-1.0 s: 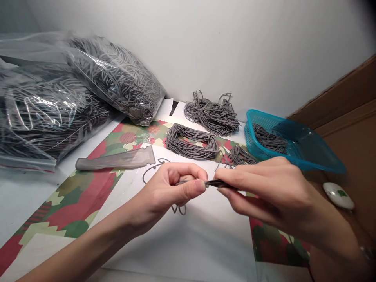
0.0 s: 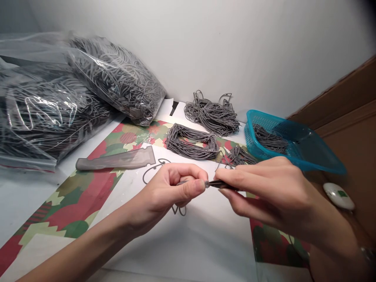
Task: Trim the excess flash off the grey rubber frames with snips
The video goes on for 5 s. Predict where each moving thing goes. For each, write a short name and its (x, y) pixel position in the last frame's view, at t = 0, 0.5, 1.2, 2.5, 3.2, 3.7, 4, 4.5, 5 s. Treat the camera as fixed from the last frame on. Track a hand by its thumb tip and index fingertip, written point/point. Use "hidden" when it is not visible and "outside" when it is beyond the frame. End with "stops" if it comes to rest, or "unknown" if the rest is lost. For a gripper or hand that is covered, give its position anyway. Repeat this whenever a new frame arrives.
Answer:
right hand: (225, 186)/(218, 189) (225, 185)/(218, 188) (224, 185)/(219, 190) (225, 184)/(216, 184) (223, 188)/(213, 185) (223, 190)/(211, 185) (224, 189)/(213, 187) (227, 185)/(222, 190) (229, 190)/(225, 201)

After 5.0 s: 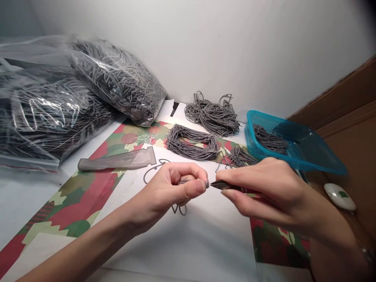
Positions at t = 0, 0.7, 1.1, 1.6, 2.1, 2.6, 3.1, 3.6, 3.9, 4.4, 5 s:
red-handled thread snips: (228, 186) (228, 189) (228, 189) (229, 189) (230, 186) (236, 161) (253, 177) (245, 177) (225, 184) (227, 178) (229, 168)
left hand: (212, 182)/(203, 192) (211, 182)/(203, 194) (213, 184)/(204, 194) (211, 184)/(204, 196) (211, 182)/(203, 194) (209, 172)/(204, 190) (209, 173)/(204, 190) (210, 173)/(204, 185) (207, 167)/(204, 178) (207, 166)/(205, 177) (207, 164)/(206, 177)
right hand: (228, 190)/(225, 201) (225, 193)/(226, 205) (225, 194)/(222, 202) (226, 192)/(218, 197) (229, 189)/(233, 203) (233, 165)/(224, 175) (217, 182)/(217, 188) (219, 183)/(212, 184) (216, 178)/(206, 174) (215, 178)/(209, 174) (201, 177)/(205, 176)

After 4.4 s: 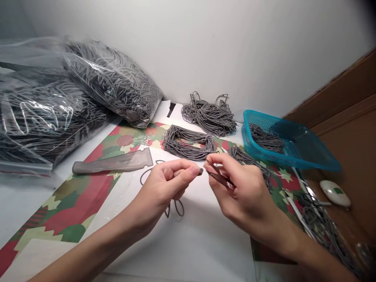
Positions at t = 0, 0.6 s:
red-handled thread snips: (222, 179) (224, 169)
grey rubber frame: (179, 193) (184, 186)
right hand: (211, 178)/(205, 175) (196, 178)/(200, 177)

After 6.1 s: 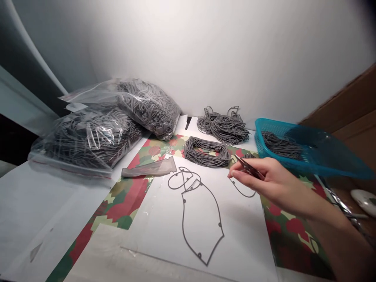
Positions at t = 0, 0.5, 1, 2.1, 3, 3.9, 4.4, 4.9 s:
red-handled thread snips: (250, 169) (254, 168) (225, 175) (226, 179) stops
grey rubber frame: (201, 222) (201, 222) (201, 222) (202, 222) (202, 222) (203, 215) (206, 227) (217, 186)
right hand: (231, 171)/(234, 185) (233, 171)/(239, 183) (221, 178)/(228, 185) (220, 252)/(213, 248) (227, 234)/(224, 239) (222, 234)/(215, 227) (220, 240)/(218, 248) (254, 213)/(251, 215)

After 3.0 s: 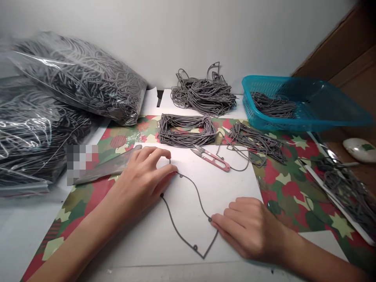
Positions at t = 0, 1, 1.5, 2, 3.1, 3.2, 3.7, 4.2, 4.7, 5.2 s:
grey rubber frame: (189, 213) (186, 210) (191, 223) (199, 171) (196, 184) (196, 184) (196, 186) (195, 163) (188, 125) hidden
left hand: (168, 170)/(175, 171) (155, 167)/(163, 172) (160, 182)/(169, 188) unknown
right hand: (219, 220)/(216, 224) (213, 221)/(206, 214) (211, 230)/(211, 236) (247, 195)/(243, 199) (232, 180)/(229, 179) (232, 180)/(228, 179) (234, 181)/(231, 186) (233, 127)/(233, 136) (201, 113)/(204, 110) (201, 117)/(203, 112)

